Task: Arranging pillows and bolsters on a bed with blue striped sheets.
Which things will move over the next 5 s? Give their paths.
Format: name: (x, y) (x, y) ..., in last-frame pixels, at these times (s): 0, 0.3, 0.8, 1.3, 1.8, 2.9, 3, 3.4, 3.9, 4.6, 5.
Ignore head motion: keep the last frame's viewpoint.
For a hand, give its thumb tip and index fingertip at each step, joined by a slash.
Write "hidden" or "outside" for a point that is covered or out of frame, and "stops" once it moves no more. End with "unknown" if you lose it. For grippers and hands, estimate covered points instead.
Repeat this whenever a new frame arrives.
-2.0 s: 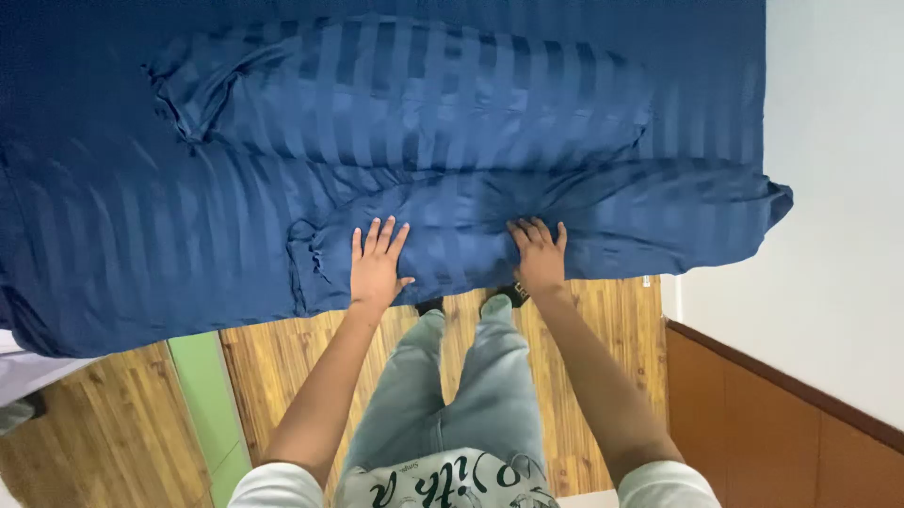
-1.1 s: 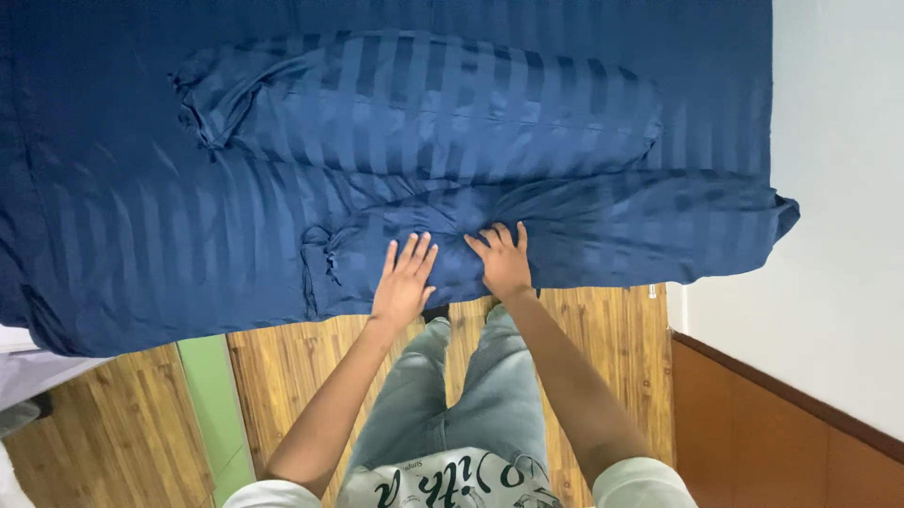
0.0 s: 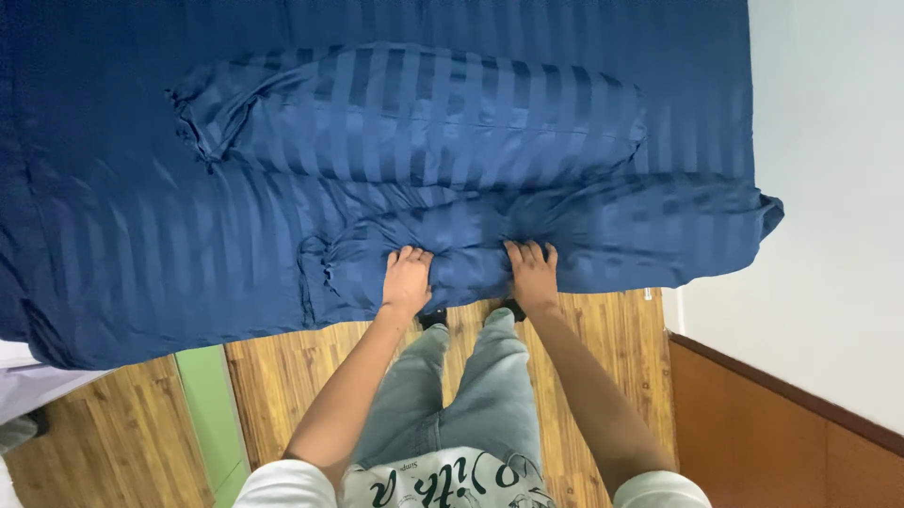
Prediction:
blue striped bolster: (540, 243) (543, 240) (544, 241) (545, 243) (528, 244) outside (882, 445) (799, 360) (772, 392) (742, 408) (779, 474)
left hand: (426, 288)/(429, 256) (427, 289)/(425, 246) (390, 306)/(386, 246) (384, 294)/(393, 255) (383, 300)/(348, 235) outside (901, 503)/outside (821, 440)/outside (748, 406)/(768, 268) (801, 447)/(814, 316) outside
right hand: (513, 277)/(508, 241) (508, 285)/(509, 234) (482, 293)/(485, 241) (466, 281)/(449, 247) (478, 278)/(464, 250) unknown

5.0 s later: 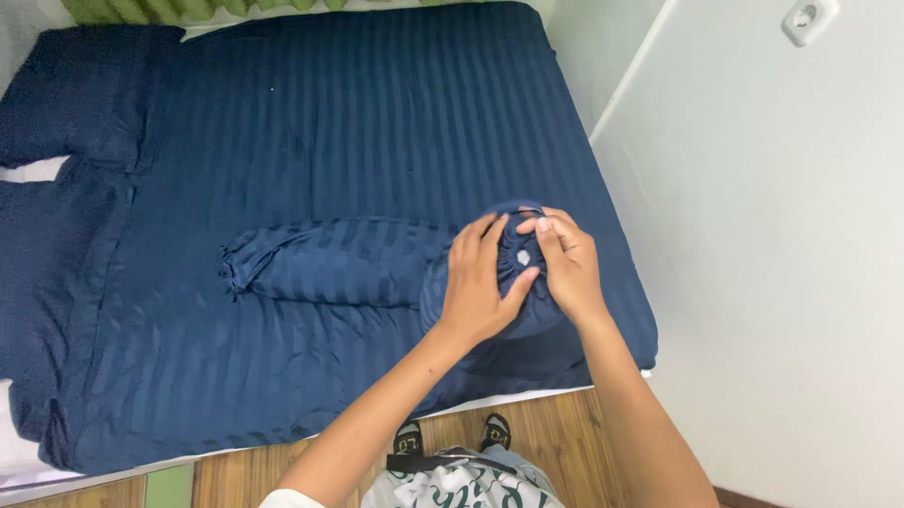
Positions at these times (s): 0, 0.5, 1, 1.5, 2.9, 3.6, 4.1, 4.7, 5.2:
blue striped bolster: (497, 275) (484, 285) (485, 290) (472, 284) (496, 281) (452, 267) (550, 193) (529, 211) (479, 231)
left hand: (532, 272)/(503, 217) (525, 248)/(517, 227) (523, 246)/(513, 249) (456, 218)/(454, 236) (493, 295)/(440, 231) (440, 273)/(413, 250) (473, 166)/(447, 107) (497, 300)/(427, 188) (462, 291)/(433, 243)
right hand: (540, 222)/(522, 230) (534, 212)/(518, 222) (532, 191)/(517, 202) (454, 317)/(502, 240) (517, 289)/(540, 253) (499, 294)/(523, 234) (543, 265)/(636, 168) (551, 229)/(581, 200) (521, 316)/(558, 231)

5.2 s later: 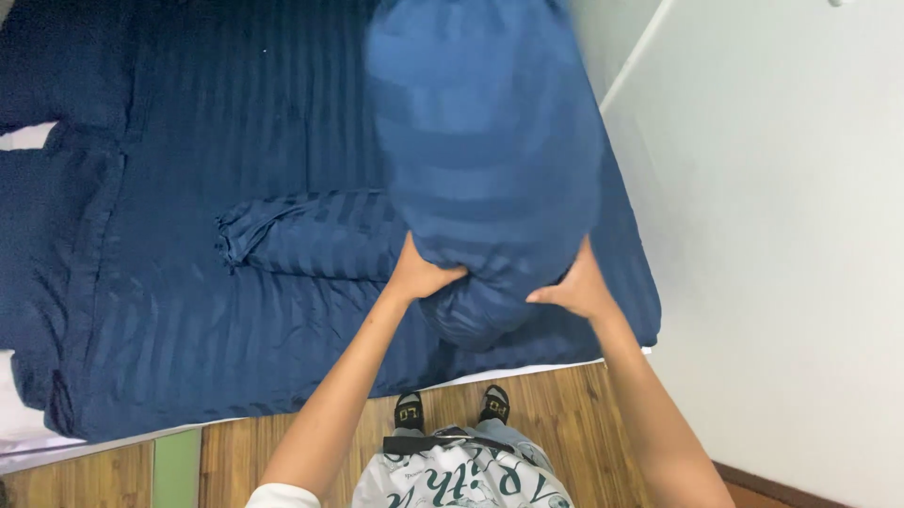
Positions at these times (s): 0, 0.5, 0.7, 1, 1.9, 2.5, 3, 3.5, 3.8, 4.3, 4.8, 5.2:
blue striped bolster: (489, 205) (536, 219) (516, 221) (538, 249) (530, 266) (580, 235) (553, 228) (484, 289) (461, 318) (442, 322) (449, 331) (455, 329)
left hand: (466, 267)/(439, 214) (487, 277)/(431, 171) (473, 274)/(453, 212) (498, 298)/(484, 221) (520, 256)/(498, 193) (477, 321)/(451, 251) (445, 274)/(437, 227) (413, 319)/(405, 285) (375, 353)/(365, 315) (359, 357)/(333, 329) (322, 357)/(296, 378) (328, 341)/(335, 343)
right hand: (526, 297)/(572, 210) (532, 276)/(538, 244) (538, 308)/(552, 242) (557, 283)/(580, 231) (561, 242)/(587, 193) (730, 205)/(711, 161) (862, 212)/(839, 144) (638, 278)/(643, 259) (561, 297)/(579, 274) (448, 367)/(439, 314) (460, 368)/(448, 314) (461, 373)/(462, 330)

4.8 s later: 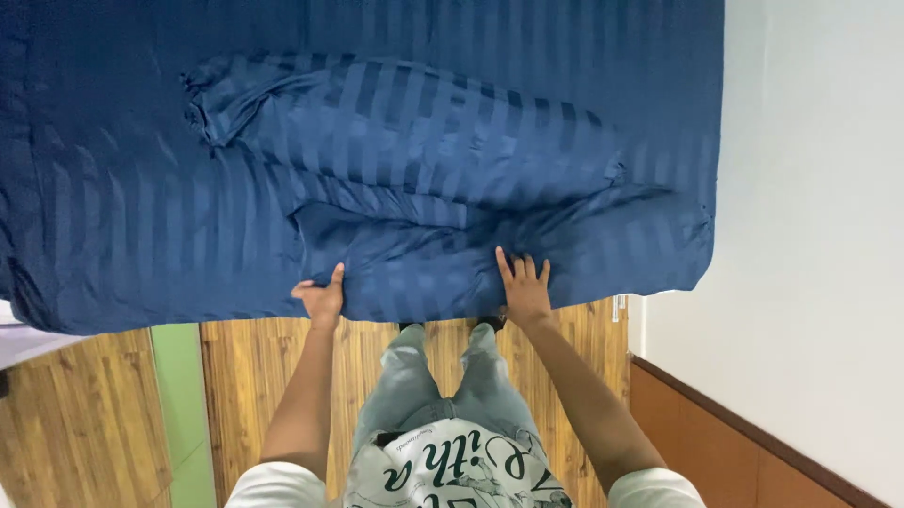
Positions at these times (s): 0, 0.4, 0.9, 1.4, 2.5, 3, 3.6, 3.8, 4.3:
blue striped bolster: (494, 261) (503, 263) (497, 203) outside outside outside outside outside outside
left hand: (341, 266)/(312, 282) (350, 257)/(356, 253) (462, 229)/(456, 173) unknown
right hand: (501, 309)/(500, 248) (501, 313)/(510, 263) (518, 281)/(591, 177) (743, 261)/(852, 204) outside outside outside outside outside

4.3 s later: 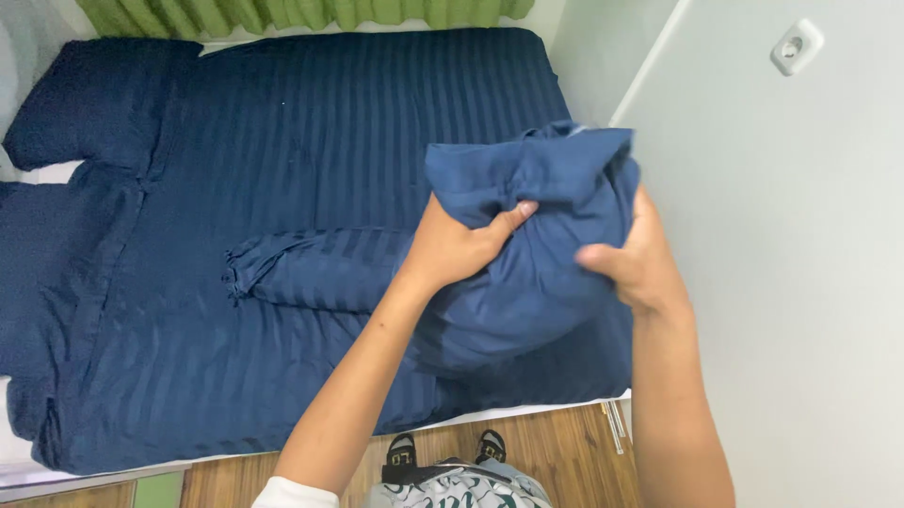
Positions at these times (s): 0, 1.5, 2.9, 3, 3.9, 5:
blue striped bolster: (520, 275) (536, 274) (537, 271) (535, 277) (510, 257) (476, 272)
left hand: (531, 205)/(523, 182) (592, 225)/(551, 81) (569, 215)/(542, 103) (597, 259)/(577, 139) (518, 195)/(509, 135) (453, 165)/(443, 155)
right hand: (583, 256)/(594, 158) (559, 113)/(588, 63) (530, 132)/(555, 71) (528, 139)/(551, 75) (528, 173)/(523, 132) (484, 264)/(508, 208)

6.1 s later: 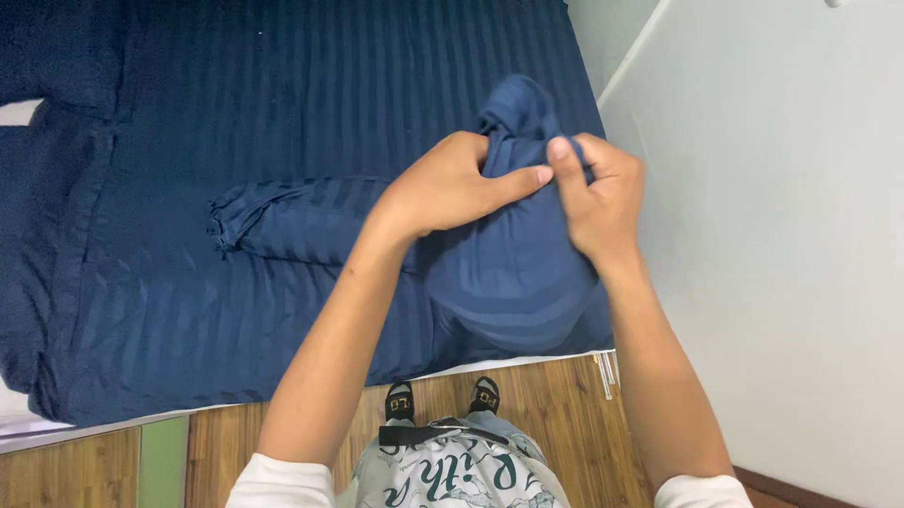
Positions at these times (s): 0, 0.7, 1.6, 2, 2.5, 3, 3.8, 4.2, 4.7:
blue striped bolster: (511, 254) (527, 249) (509, 239) (525, 228) (525, 224) (522, 246) (519, 259) (525, 269) (523, 268)
left hand: (534, 188)/(507, 198) (544, 245)/(525, 138) (472, 279)/(461, 124) (506, 253)/(491, 142) (510, 218)/(468, 127) (513, 261)/(509, 203) (475, 194)/(479, 220) (488, 200)/(485, 232) (485, 203)/(478, 180)
right hand: (549, 146)/(551, 163) (604, 140)/(613, 94) (529, 267)/(580, 155) (618, 221)/(592, 149) (528, 296)/(590, 178) (540, 282)/(560, 220) (552, 304)/(570, 212) (553, 305)/(565, 228) (552, 303)/(572, 225)

